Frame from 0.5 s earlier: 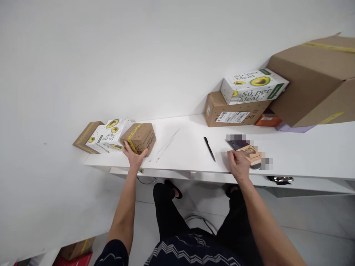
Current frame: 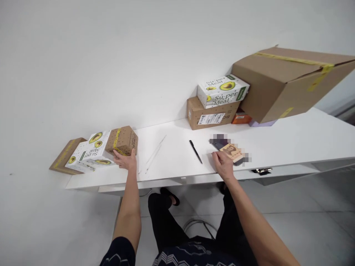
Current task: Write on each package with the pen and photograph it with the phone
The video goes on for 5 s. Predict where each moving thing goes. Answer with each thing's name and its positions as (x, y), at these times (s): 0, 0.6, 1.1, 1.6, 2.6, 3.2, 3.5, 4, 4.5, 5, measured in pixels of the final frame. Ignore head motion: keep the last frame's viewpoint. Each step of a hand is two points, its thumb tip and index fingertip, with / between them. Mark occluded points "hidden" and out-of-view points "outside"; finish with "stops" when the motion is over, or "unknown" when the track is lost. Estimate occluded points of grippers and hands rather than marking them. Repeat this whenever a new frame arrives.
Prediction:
white avocado Super Meal box: (223, 91) (223, 91) (220, 87) (200, 114) (162, 164) (161, 165) (162, 164) (162, 165) (162, 169) (166, 164)
left hand: (133, 150)/(113, 152) (211, 110)/(213, 91) (207, 102)/(212, 88) unknown
right hand: (214, 153)/(212, 156) (216, 152)/(213, 157) (216, 151)/(214, 157) (216, 153)/(214, 159) (217, 154)/(216, 159) (173, 178)/(170, 168) (174, 177)/(171, 168) (173, 177)/(171, 168) (179, 179)/(182, 165) (182, 175)/(183, 167)

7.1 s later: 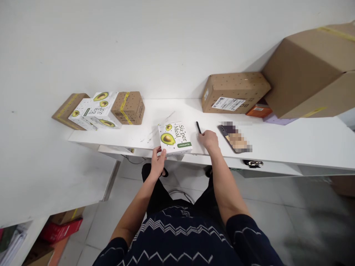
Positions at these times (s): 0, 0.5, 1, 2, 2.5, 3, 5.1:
black pen: (200, 131) (208, 125) (187, 129) (205, 126) (198, 132) stops
smartphone with patterned case: (234, 137) (234, 137) (234, 137) (234, 137) (234, 137) (232, 134) (175, 156)
left hand: (164, 149)/(162, 148) (167, 147)/(160, 142) (178, 148)/(179, 144) stops
right hand: (200, 135)/(200, 137) (198, 124)/(198, 125) (178, 132)/(178, 134) (197, 125)/(196, 127) (193, 136)/(197, 135) (226, 140)/(242, 130) (182, 148)/(165, 148)

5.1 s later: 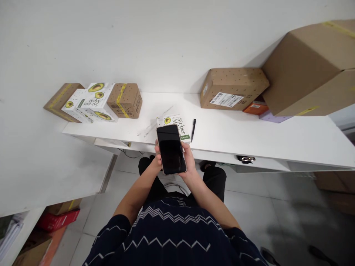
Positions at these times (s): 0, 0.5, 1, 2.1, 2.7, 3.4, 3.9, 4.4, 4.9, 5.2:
white avocado Super Meal box: hidden hidden hidden (154, 110) (150, 101) stops
black pen: (193, 130) (193, 130) (193, 130) (193, 130) (196, 125) (207, 123) (210, 124) (213, 124) stops
smartphone with patterned case: (171, 149) (172, 150) (184, 145) (244, 135) (249, 139) stops
dotted brown box with shipping label: (233, 89) (233, 89) (233, 89) (233, 89) (233, 89) (231, 79) (219, 96) (200, 105) (192, 114) (182, 120)
right hand: (178, 141)/(161, 141) (178, 142)/(161, 142) (191, 138)/(174, 137) (240, 138)/(249, 133) (189, 133)/(192, 125) (206, 132)/(203, 127) (205, 134)/(202, 129) (208, 133)/(205, 130) (224, 94)/(220, 94) (211, 105)/(205, 108)

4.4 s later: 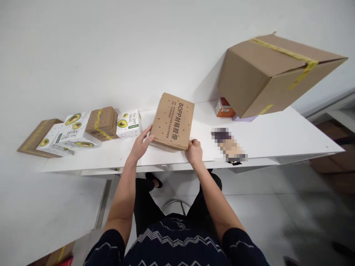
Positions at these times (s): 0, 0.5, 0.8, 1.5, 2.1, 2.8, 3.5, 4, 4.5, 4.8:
dotted brown box with shipping label: (172, 122) (167, 132) (158, 139) (157, 150) (159, 150) (157, 153) (158, 144) (156, 145) (155, 150) (154, 146)
left hand: (153, 133)/(152, 125) (145, 147)/(144, 144) (137, 153)/(134, 147) unknown
right hand: (189, 145)/(186, 142) (192, 108)/(190, 107) (182, 121)/(180, 122) (186, 161)/(187, 146) (182, 167)/(184, 154) (183, 170)/(186, 157) (177, 168)/(184, 152) (179, 168)/(183, 152) (181, 166)/(187, 148) (180, 164)/(187, 145)

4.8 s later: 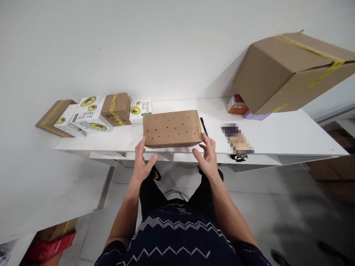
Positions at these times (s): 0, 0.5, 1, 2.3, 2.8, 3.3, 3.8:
black pen: (204, 128) (204, 128) (203, 131) (181, 121) (182, 121) (230, 121) (201, 144)
left hand: (156, 155)/(144, 138) (157, 152)/(151, 139) (167, 148)/(166, 140) (167, 141)/(169, 136) stops
right hand: (194, 149)/(203, 132) (206, 133)/(207, 127) (204, 133)/(204, 134) (172, 126)/(171, 129) (171, 126)/(172, 130) (216, 117)/(212, 122) (198, 139)/(199, 142)

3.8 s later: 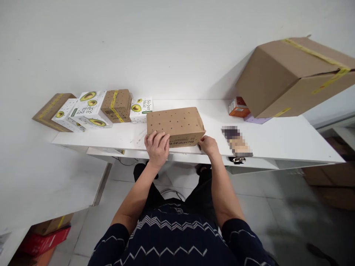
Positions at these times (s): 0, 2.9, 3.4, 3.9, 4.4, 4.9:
smartphone with patterned case: (237, 142) (168, 157) (168, 157) (175, 155) (234, 137) (223, 136)
dotted brown box with shipping label: (175, 127) hidden hidden (175, 128) (174, 128) (170, 120)
right hand: (197, 140)/(199, 143) (177, 148)/(157, 149) (177, 147)/(156, 149) (186, 147)/(165, 144) (231, 142)/(235, 139) (218, 138)/(225, 134)

